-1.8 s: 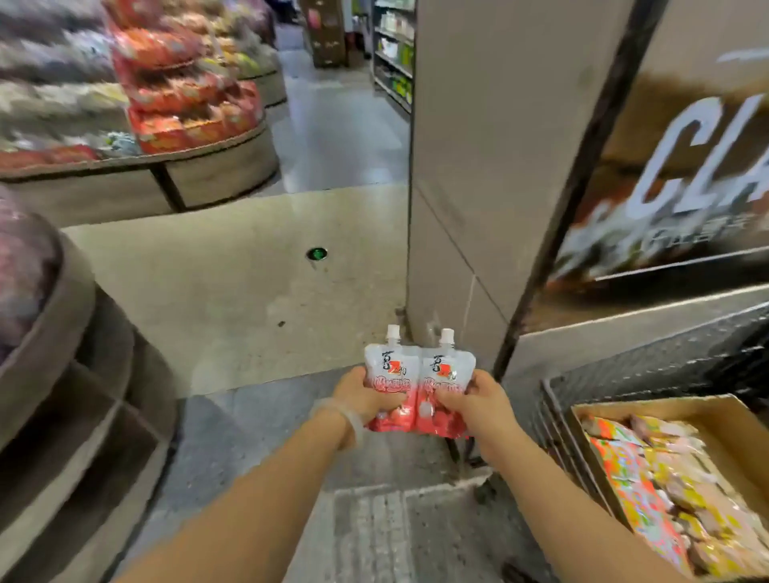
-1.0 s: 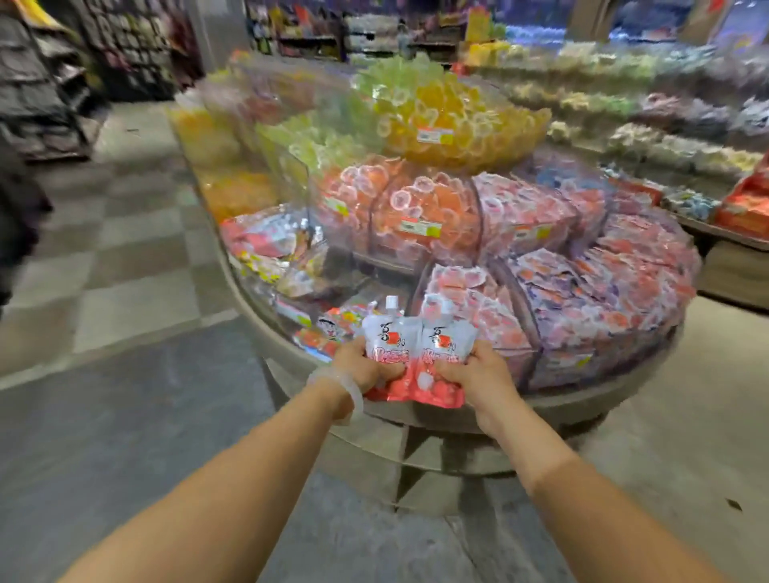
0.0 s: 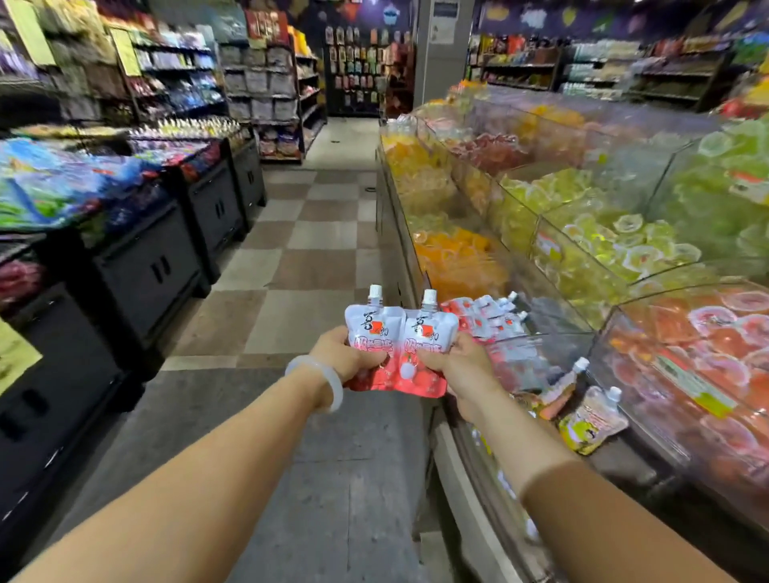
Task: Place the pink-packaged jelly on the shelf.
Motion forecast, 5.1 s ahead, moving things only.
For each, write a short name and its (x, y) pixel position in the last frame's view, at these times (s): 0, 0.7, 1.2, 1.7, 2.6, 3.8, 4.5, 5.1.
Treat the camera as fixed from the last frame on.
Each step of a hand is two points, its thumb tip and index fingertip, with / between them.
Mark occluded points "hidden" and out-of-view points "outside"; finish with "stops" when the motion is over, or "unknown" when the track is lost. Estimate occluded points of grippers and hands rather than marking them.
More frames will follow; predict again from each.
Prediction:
pink and white jelly pouch: (373, 343) (450, 263) (460, 296) (468, 326) (465, 322) (464, 323) (454, 307) hidden
pink and white jelly pouch: (425, 349) (479, 275) (478, 311) (476, 343) (476, 347) (476, 349) (461, 322) hidden
left hand: (383, 359)/(377, 343) (453, 282)/(450, 275) unknown
right hand: (414, 358)/(420, 340) (478, 285)/(483, 283) unknown

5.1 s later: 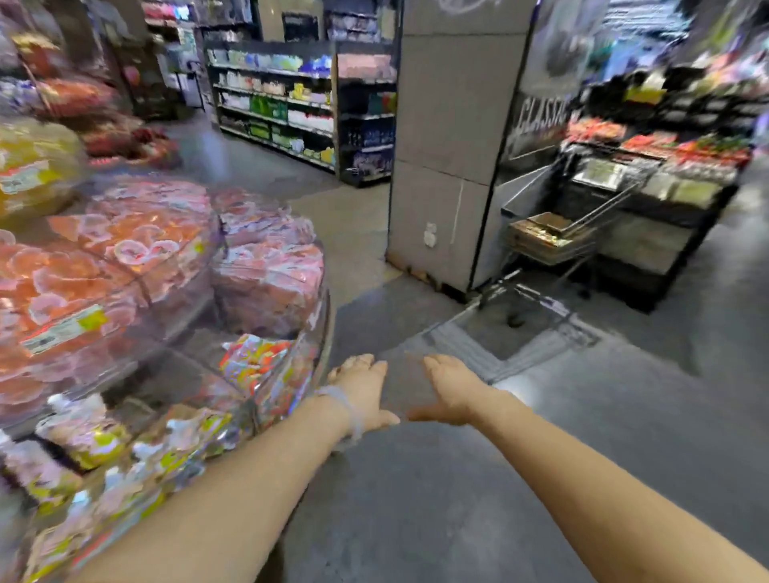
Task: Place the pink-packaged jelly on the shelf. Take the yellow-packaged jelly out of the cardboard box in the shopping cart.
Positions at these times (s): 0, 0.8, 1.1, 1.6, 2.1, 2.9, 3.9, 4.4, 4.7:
yellow jelly pouch: hidden hidden hidden hidden hidden (562, 215) (561, 231) (565, 219) (568, 211)
yellow jelly pouch: hidden hidden hidden hidden hidden (586, 223) (582, 247) (574, 245) (569, 240)
left hand: (401, 415)/(382, 356) (526, 271)/(521, 250) (544, 240)/(541, 224) (557, 203)/(553, 193) (563, 195)/(561, 190) (556, 219)/(552, 219) (561, 244)/(560, 239) unknown
right hand: (400, 414)/(418, 358) (535, 275)/(548, 256) (549, 245)/(560, 231) (559, 210)/(567, 201) (574, 202)/(581, 196) (566, 224)/(572, 227) (574, 251)/(578, 256) (570, 248)/(575, 254) (559, 244)/(562, 250)

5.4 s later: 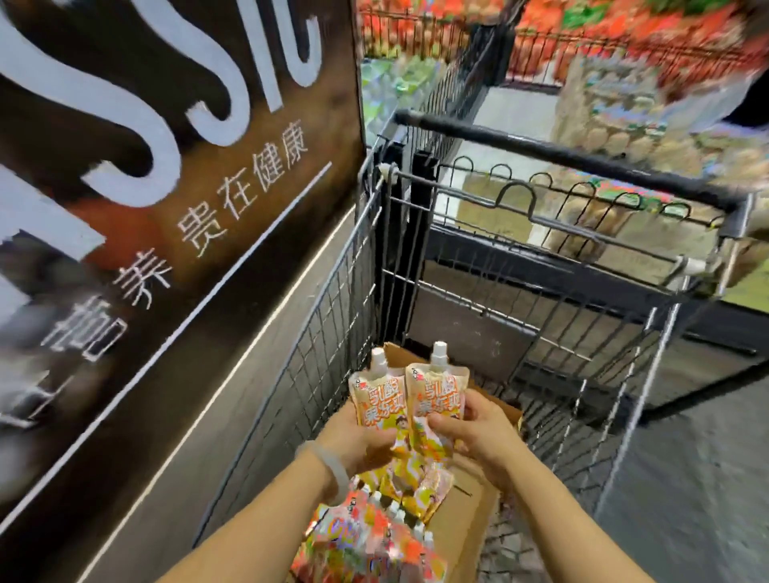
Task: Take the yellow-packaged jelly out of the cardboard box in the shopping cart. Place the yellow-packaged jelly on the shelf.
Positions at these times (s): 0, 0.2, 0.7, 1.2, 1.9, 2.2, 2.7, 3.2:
yellow jelly pouch: (380, 408) (376, 462) outside hidden hidden hidden hidden hidden
yellow jelly pouch: (435, 405) (439, 436) outside hidden hidden hidden hidden hidden
left hand: (396, 446)/(393, 414) (415, 482)/(395, 453) outside unknown
right hand: (427, 427)/(430, 402) (427, 465)/(425, 425) outside unknown

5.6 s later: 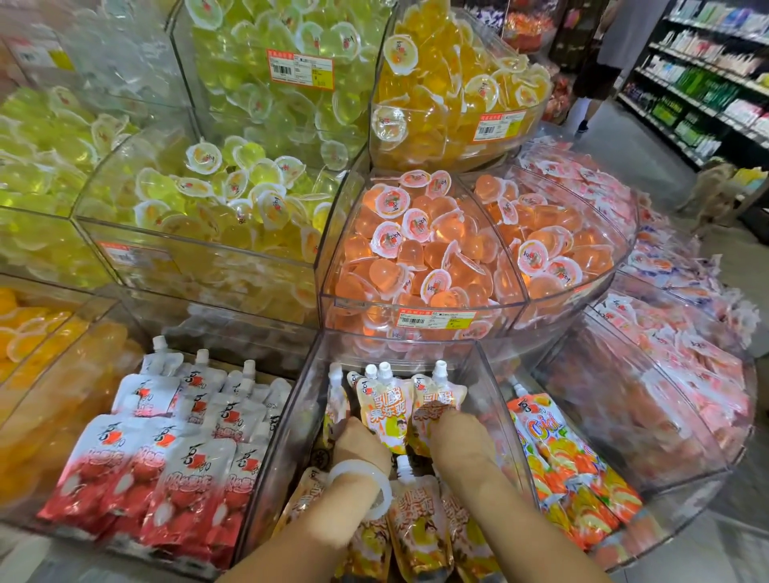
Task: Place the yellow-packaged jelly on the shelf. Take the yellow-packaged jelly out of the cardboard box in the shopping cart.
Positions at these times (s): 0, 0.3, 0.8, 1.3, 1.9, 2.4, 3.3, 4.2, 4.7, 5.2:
left hand: (368, 432)/(349, 423) (345, 443)/(343, 443) (339, 437)/(338, 421) (347, 442)/(331, 428) (351, 421)/(348, 409) (344, 447)/(335, 380) outside unknown
right hand: (447, 429)/(447, 422) (405, 421)/(402, 415) (360, 407)/(359, 417) (372, 403)/(369, 403) (367, 431)/(352, 418) (382, 418)/(376, 424) outside unknown

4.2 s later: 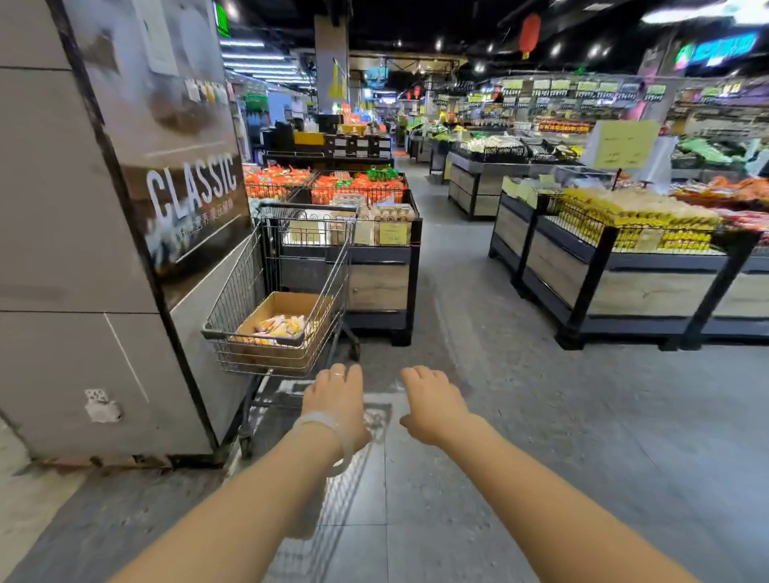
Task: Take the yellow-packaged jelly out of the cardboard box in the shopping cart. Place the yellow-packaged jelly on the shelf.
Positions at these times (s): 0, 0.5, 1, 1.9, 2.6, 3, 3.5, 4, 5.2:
yellow jelly pouch: hidden hidden (260, 277) (269, 318) (273, 321) (273, 296) (253, 264) (161, 298) hidden
yellow jelly pouch: hidden hidden (281, 280) (295, 322) (287, 330) (289, 299) (270, 259) (184, 286) hidden
left hand: (375, 425)/(358, 367) (308, 325)/(294, 299) (264, 297)/(257, 285) (273, 323)/(270, 326) (276, 326)/(269, 328) (275, 304)/(274, 301) (259, 270)/(253, 264) (173, 303)/(166, 300) unknown
right hand: (402, 411)/(404, 374) (333, 309)/(330, 294) (284, 293)/(286, 288) (290, 322)/(298, 333) (278, 332)/(291, 339) (284, 307)/(287, 303) (266, 266)/(266, 259) (185, 293)/(179, 287) unknown

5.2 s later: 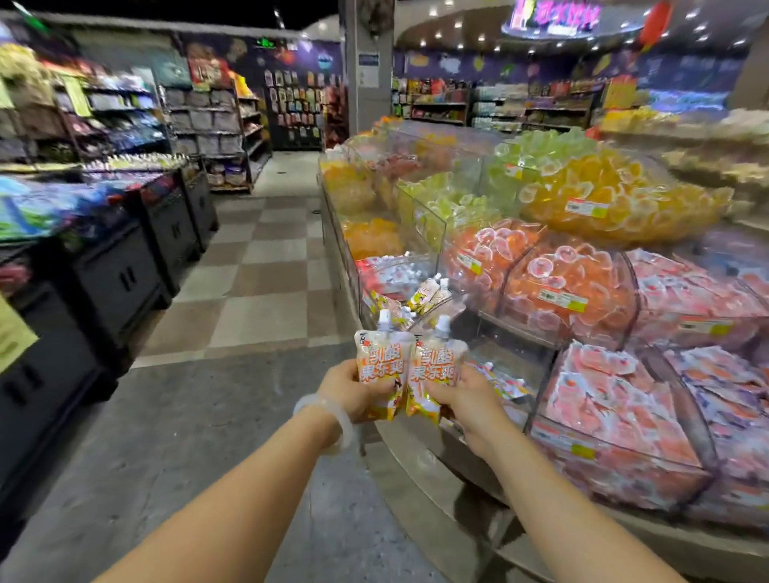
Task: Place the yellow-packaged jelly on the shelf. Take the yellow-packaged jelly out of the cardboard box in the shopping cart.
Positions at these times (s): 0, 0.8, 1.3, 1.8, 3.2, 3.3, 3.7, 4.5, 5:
yellow jelly pouch: (382, 369) (348, 279) (400, 279) (420, 303) hidden hidden hidden hidden hidden
yellow jelly pouch: (434, 374) (375, 285) (424, 295) (430, 307) hidden hidden hidden hidden hidden
left hand: (393, 386)/(391, 374) (348, 288)/(344, 286) (392, 281)/(393, 282) (413, 296)/(417, 296) (398, 438)/(462, 433) (388, 495)/(460, 507) outside unknown
right hand: (422, 391)/(422, 374) (370, 289)/(374, 286) (420, 299)/(439, 295) (426, 314)/(432, 309) (396, 478)/(442, 497) (370, 559)/outside outside unknown

